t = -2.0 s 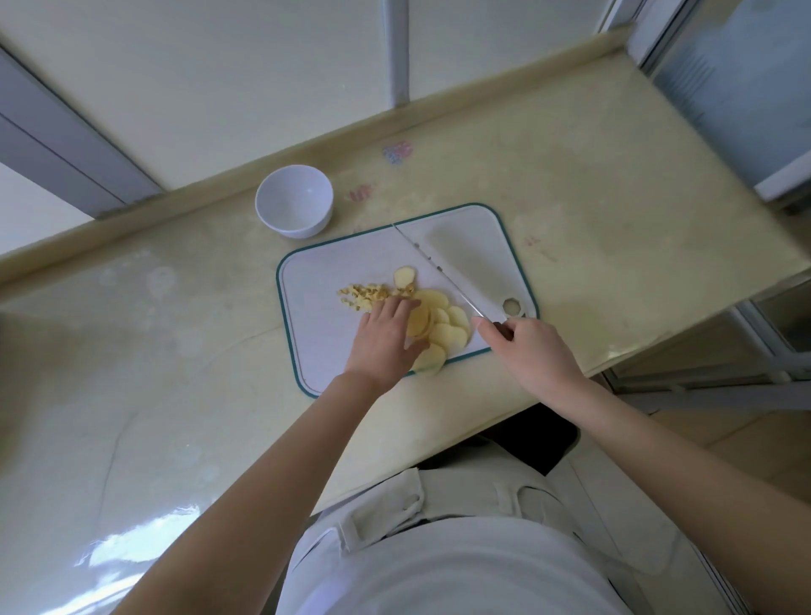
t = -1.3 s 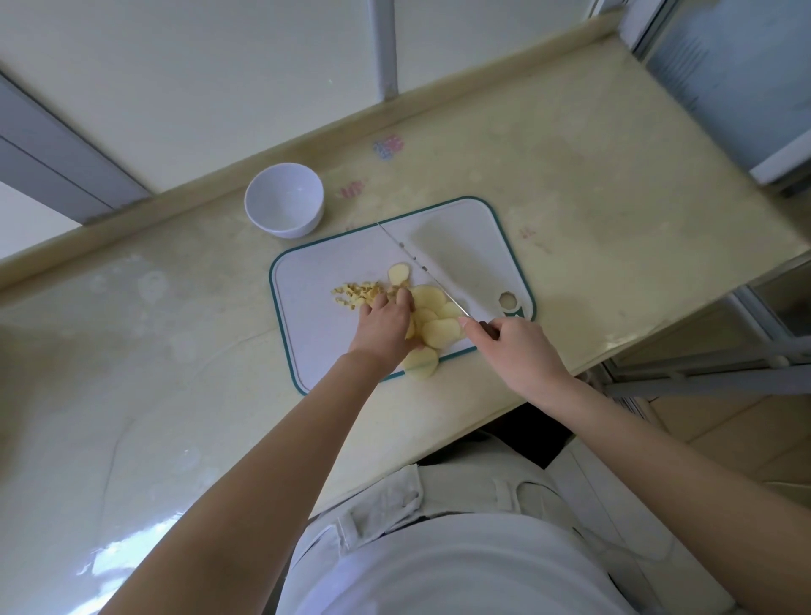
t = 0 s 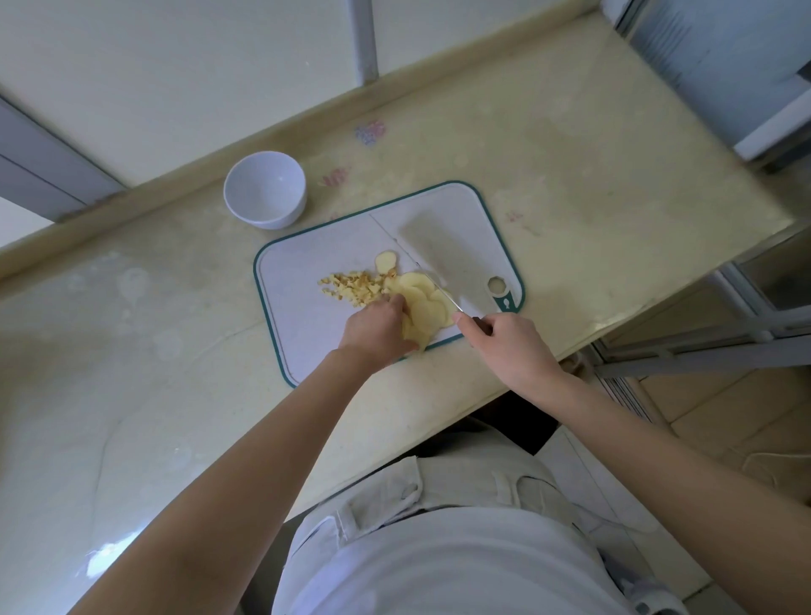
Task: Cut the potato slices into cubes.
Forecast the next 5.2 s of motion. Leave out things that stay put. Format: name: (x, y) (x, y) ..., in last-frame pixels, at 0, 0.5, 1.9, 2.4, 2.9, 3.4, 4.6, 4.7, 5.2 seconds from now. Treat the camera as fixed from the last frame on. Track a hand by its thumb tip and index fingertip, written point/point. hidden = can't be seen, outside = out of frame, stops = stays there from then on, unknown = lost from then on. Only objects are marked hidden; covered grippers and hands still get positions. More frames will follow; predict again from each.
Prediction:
cleaver with wooden handle: (426, 273) (424, 267) (364, 294) (360, 294) (360, 297) (351, 301) (347, 306) (345, 306) (338, 303)
small stack of potato slices: hidden hidden (333, 291) (346, 320) (348, 324) (350, 330) stops
single round potato slice: (417, 330) (435, 307) stops
left hand: (416, 339)/(401, 308) (407, 308)/(398, 270) (356, 286)/(329, 282) (345, 330)/(337, 312) (339, 338)/(339, 319) (366, 339)/(335, 310) (350, 333)/(335, 318) stops
right hand: (455, 313)/(493, 346) (453, 304)/(485, 342) (389, 314)/(410, 357) (389, 318)/(412, 360) (389, 328)/(413, 368) (383, 335)/(413, 379) (380, 332)/(414, 376) (379, 332)/(412, 373) (370, 342)/(398, 381)

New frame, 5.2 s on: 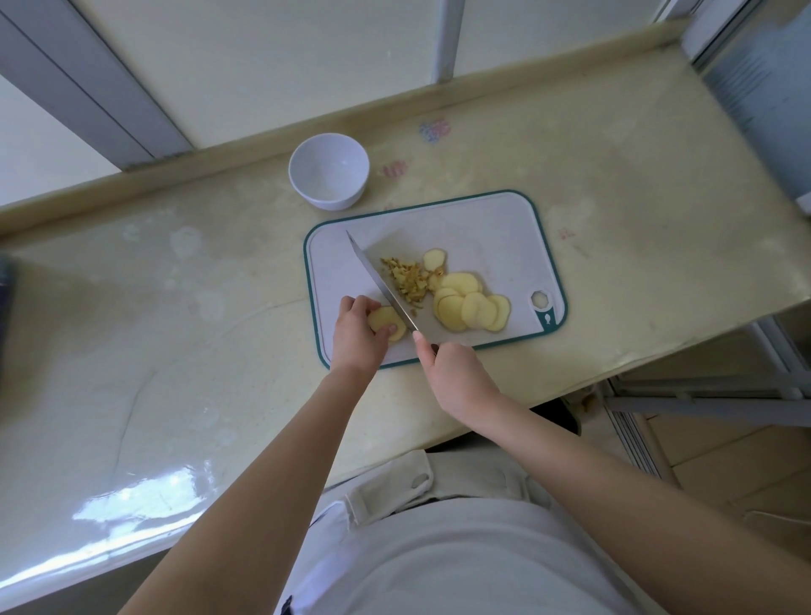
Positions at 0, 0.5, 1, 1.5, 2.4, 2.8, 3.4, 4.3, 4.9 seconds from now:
right hand: (414, 334)/(436, 377) (424, 323)/(445, 365) (425, 321)/(448, 369) (422, 325)/(438, 365) (414, 331)/(432, 369) stops

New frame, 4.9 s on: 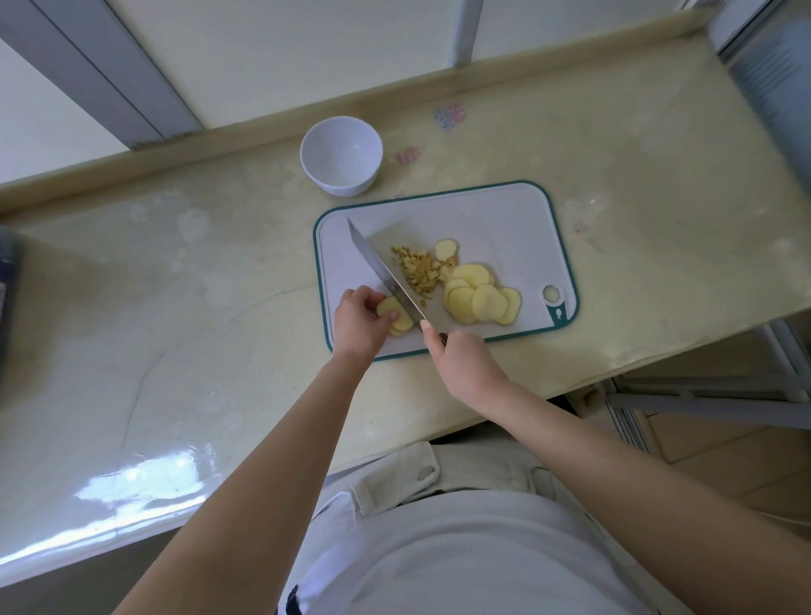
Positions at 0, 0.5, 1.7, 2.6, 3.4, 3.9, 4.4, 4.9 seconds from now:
right hand: (423, 325)/(446, 364) (424, 317)/(456, 361) (427, 323)/(460, 372) (424, 328)/(444, 361) (429, 320)/(459, 372) (429, 322)/(458, 374) (426, 330)/(450, 370) (418, 326)/(434, 367)

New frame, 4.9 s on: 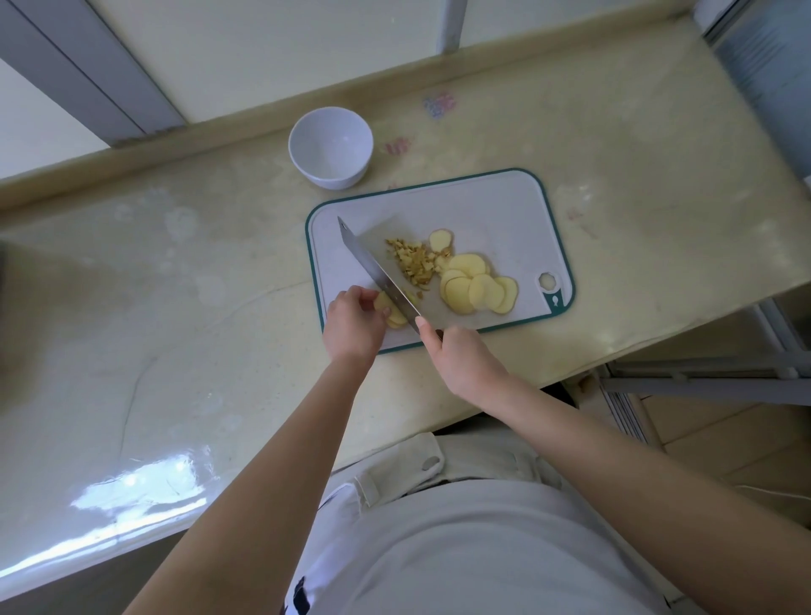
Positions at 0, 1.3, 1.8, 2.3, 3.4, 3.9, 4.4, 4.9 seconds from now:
right hand: (417, 319)/(434, 359) (420, 319)/(443, 368) (413, 324)/(431, 364) (416, 317)/(430, 358) (417, 322)/(452, 369) (413, 327)/(447, 374) (406, 324)/(434, 373) (412, 320)/(427, 355)

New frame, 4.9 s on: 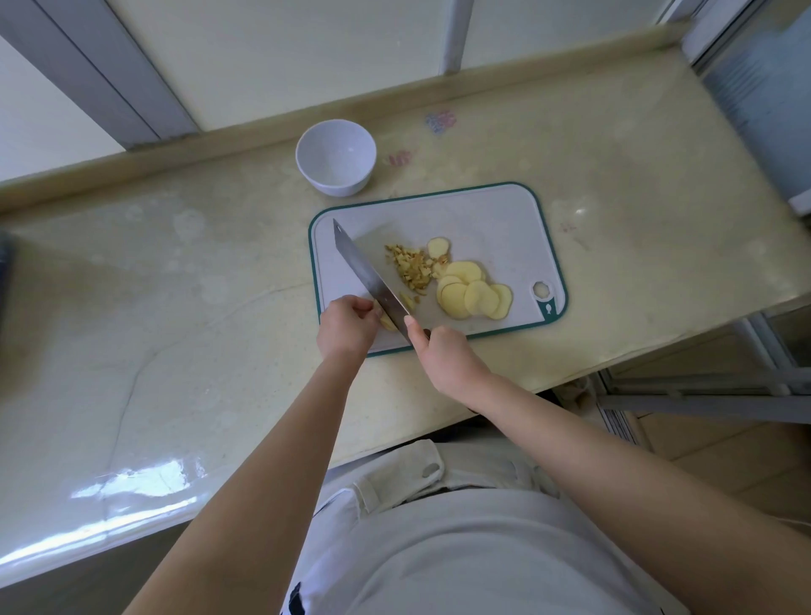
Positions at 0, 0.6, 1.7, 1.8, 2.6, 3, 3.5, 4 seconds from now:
cleaver with wooden handle: (376, 283) (379, 283) (376, 288) (376, 289) (370, 288) (379, 288) (391, 278) (410, 318)
left hand: (374, 305)/(370, 304) (374, 307)/(369, 304) (367, 318)/(376, 321) (367, 318)/(375, 322) (367, 320)/(375, 323) (370, 316)/(376, 324) (369, 308)/(370, 308) (361, 247)/(360, 230)
right hand: (408, 321)/(422, 355) (408, 315)/(435, 359) (406, 322)/(429, 365) (406, 321)/(427, 366) (399, 325)/(416, 366) (408, 313)/(435, 357) (427, 317)/(457, 360) (438, 352)/(475, 359)

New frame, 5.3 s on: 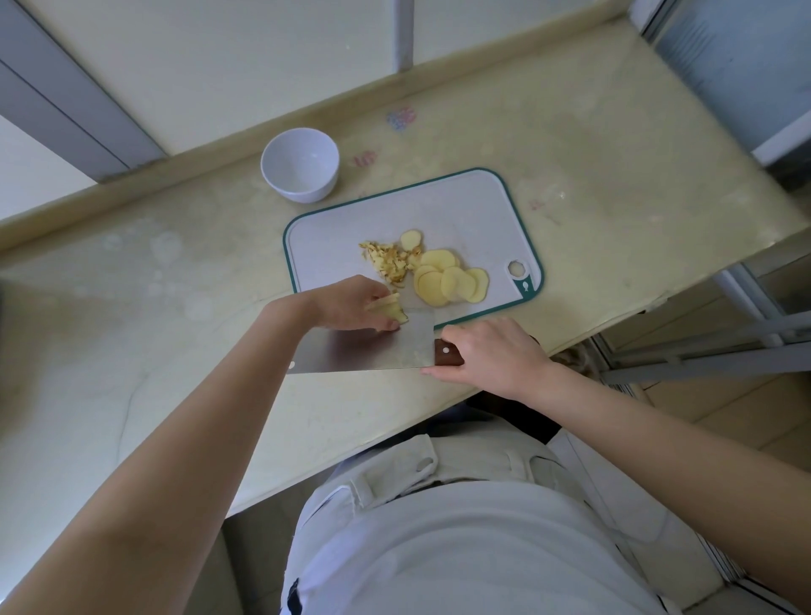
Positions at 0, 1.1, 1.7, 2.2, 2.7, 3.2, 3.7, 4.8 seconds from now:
cleaver with wooden handle: (378, 350) (410, 255) (404, 259) (386, 272) (370, 277) (370, 279) (372, 281) (377, 280)
small stack of potato slices: (390, 307) (373, 304) (371, 303) (370, 303) (362, 303) (363, 301) (366, 301) (359, 303)
left hand: (398, 322)/(380, 313) (346, 285)/(339, 279) (371, 300)/(349, 288) (373, 310)/(361, 270) (366, 316)/(342, 286) (376, 309)/(342, 282) (381, 311)/(352, 279) (344, 313)/(339, 305)
right hand: (420, 367)/(449, 342) (437, 298)/(469, 335) (434, 304)/(463, 342) (418, 313)/(441, 355) (399, 315)/(425, 354) (401, 317)/(430, 355) stops

